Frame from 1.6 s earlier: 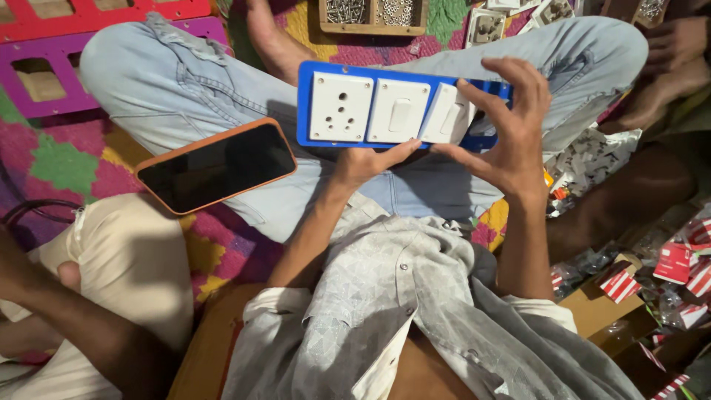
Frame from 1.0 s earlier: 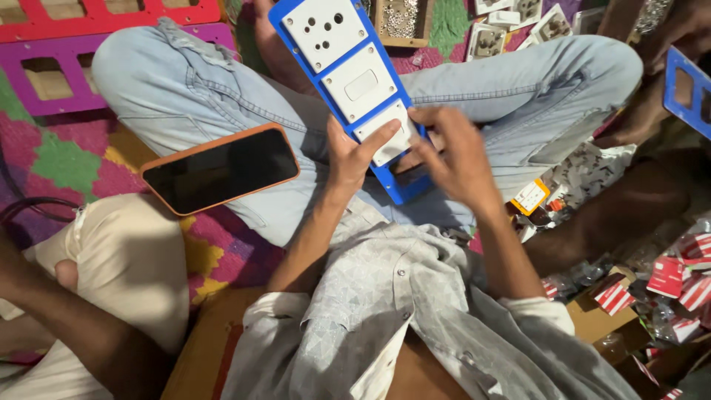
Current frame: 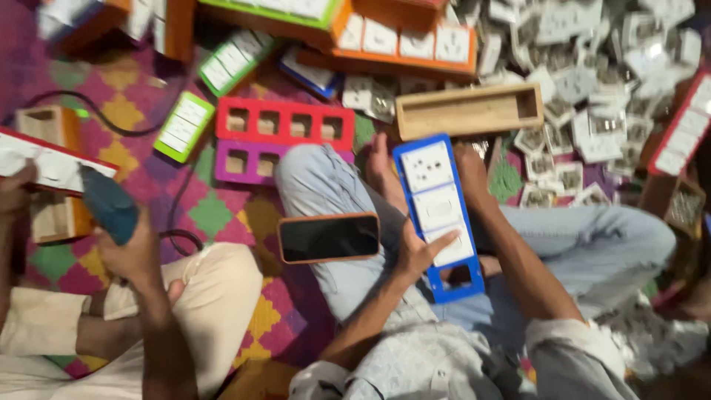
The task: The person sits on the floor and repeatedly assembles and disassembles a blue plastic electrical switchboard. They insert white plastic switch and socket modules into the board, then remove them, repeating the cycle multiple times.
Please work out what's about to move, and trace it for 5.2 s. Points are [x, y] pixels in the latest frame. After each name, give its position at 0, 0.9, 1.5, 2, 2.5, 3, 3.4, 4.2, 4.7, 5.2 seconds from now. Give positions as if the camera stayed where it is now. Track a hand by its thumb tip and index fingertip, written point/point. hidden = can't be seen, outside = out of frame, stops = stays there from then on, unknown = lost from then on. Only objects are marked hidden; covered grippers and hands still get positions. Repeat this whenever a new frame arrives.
blue plastic switchboard plate: [439, 217] [435, 198] [437, 200] [440, 205] [439, 207] [440, 205] [463, 214] [547, 296] [440, 177] [446, 187]
white switch module: [450, 246] [449, 236] [450, 236] [453, 242] [453, 242] [454, 241] [477, 245] [556, 300] [443, 161] [449, 166]
left hand: [456, 235]/[447, 209] [454, 225]/[447, 205] [456, 229]/[447, 208] [460, 236]/[446, 208] [458, 236]/[446, 211] [461, 236]/[448, 210] [464, 245]/[453, 234] [506, 322]/[535, 268] [431, 192]/[453, 172] [429, 198]/[466, 184]
right hand: [444, 159]/[445, 150] [451, 156]/[448, 162] [483, 185]/[483, 180] [495, 227]/[498, 222] [473, 232]/[478, 226] [472, 231]/[479, 225] [515, 255]/[501, 277] [645, 292]/[620, 275] [480, 162]/[478, 151] [472, 165]/[475, 161]

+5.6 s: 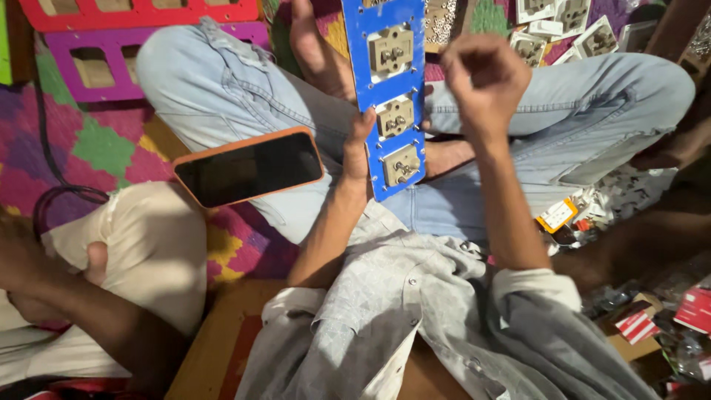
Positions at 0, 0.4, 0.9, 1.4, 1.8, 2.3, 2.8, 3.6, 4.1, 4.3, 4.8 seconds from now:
blue plastic switchboard plate: [391, 84] [395, 91] [394, 91] [394, 90] [390, 90] [388, 90] [388, 90] [388, 90] [426, 92] [430, 113] [395, 137]
white switch module: [390, 51] [398, 60] [395, 58] [394, 58] [390, 57] [388, 59] [388, 58] [387, 58] [426, 50] [428, 80] [394, 128]
left hand: [367, 110]/[409, 86] [368, 115]/[407, 95] [365, 112]/[411, 99] [362, 113]/[415, 101] [358, 112]/[400, 98] [357, 114]/[400, 98] [357, 113]/[401, 99] [355, 114]/[407, 99] [401, 162]/[386, 72] [387, 130]/[368, 64] [397, 132]/[400, 100]
right hand: [444, 56]/[454, 52] [422, 85]/[429, 74] [422, 86]/[426, 71] [418, 86]/[436, 77] [417, 100]/[423, 85] [417, 100]/[423, 80] [419, 97]/[425, 83] [418, 97]/[427, 82] [432, 119]/[447, 76] [437, 139]/[445, 110] [426, 37]/[425, 29]

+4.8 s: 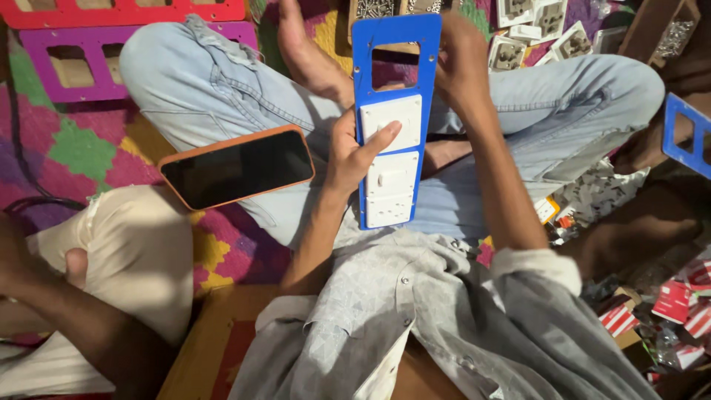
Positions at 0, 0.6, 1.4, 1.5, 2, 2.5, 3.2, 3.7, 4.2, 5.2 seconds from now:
blue plastic switchboard plate: [393, 131] [396, 124] [393, 128] [394, 128] [395, 130] [393, 131] [394, 134] [390, 120] [451, 133] [540, 104]
white switch module: [392, 122] [397, 122] [393, 124] [394, 125] [395, 126] [395, 128] [394, 129] [393, 113] [445, 120] [391, 77]
left hand: [396, 126]/[398, 94] [404, 128]/[397, 90] [400, 126]/[394, 91] [401, 126]/[394, 92] [402, 128]/[396, 96] [402, 131]/[396, 95] [402, 131]/[395, 96] [396, 110]/[350, 71] [458, 146]/[452, 97] [452, 189]/[448, 116]
right hand: [421, 33]/[420, 25] [378, 17]/[381, 11] [439, 45]/[438, 39] [449, 61]/[450, 56] [424, 120]/[431, 108] [420, 117]/[433, 113] [423, 111]/[424, 97] [409, 174]/[412, 140] [481, 188]/[481, 154] [544, 71]/[529, 68]

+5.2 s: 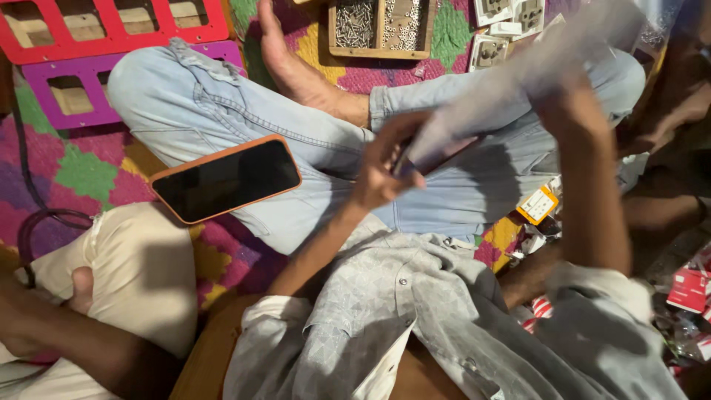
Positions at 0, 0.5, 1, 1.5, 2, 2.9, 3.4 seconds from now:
blue plastic switchboard plate: [505, 94] [332, 48] [332, 52] [339, 58] [339, 57] [335, 61] [335, 62]
white switch module: [361, 79] [338, 63] stops
left hand: [424, 184]/[416, 113] [309, 99]/[362, 75] [303, 98]/[352, 77] [317, 93]/[350, 79] [316, 91]/[356, 80] [313, 96]/[346, 79] [311, 95]/[347, 80]
right hand: [509, 61]/[496, 60] [414, 12]/[410, 7] [391, 43]/[397, 39] [374, 86]/[377, 74] [368, 84]/[367, 74] [365, 102]/[369, 86] [364, 104]/[368, 81]

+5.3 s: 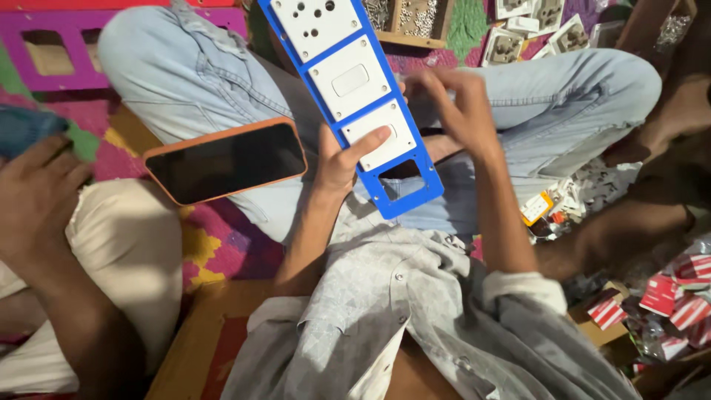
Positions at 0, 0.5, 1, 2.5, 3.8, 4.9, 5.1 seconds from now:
blue plastic switchboard plate: [355, 94] [362, 82] [360, 84] [368, 94] [378, 97] [391, 102] [392, 103]
white switch module: [379, 136] [382, 125] [379, 125] [396, 129] [379, 79] [392, 83] [392, 83]
left hand: [384, 136]/[385, 98] [391, 125]/[390, 84] [389, 124]/[389, 86] [399, 126]/[399, 105] [352, 82]/[397, 57] [365, 88]/[407, 78] [366, 89]/[409, 80]

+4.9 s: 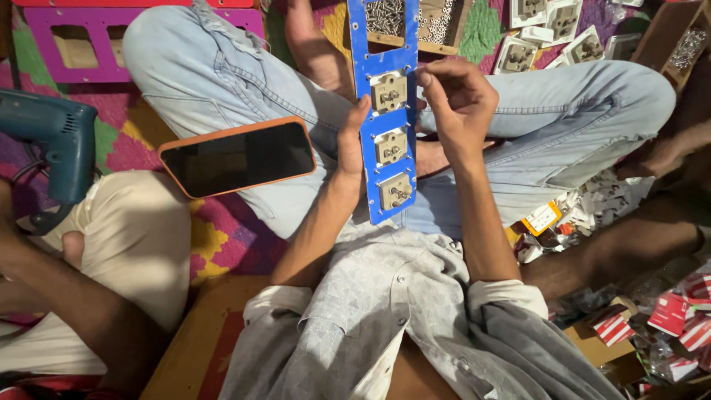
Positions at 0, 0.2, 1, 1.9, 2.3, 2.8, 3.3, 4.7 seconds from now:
left hand: [362, 96]/[405, 88] [363, 97]/[406, 90] [360, 96]/[409, 96] [365, 100]/[405, 92] [367, 103]/[405, 95] [369, 106]/[407, 96] [355, 101]/[402, 91] [399, 115]/[394, 85]
right hand: [427, 77]/[431, 69] [425, 82]/[430, 73] [414, 76]/[416, 63] [419, 81]/[425, 70] [419, 74]/[425, 68] [417, 76]/[433, 73] [417, 98]/[432, 74] [421, 145]/[419, 115]

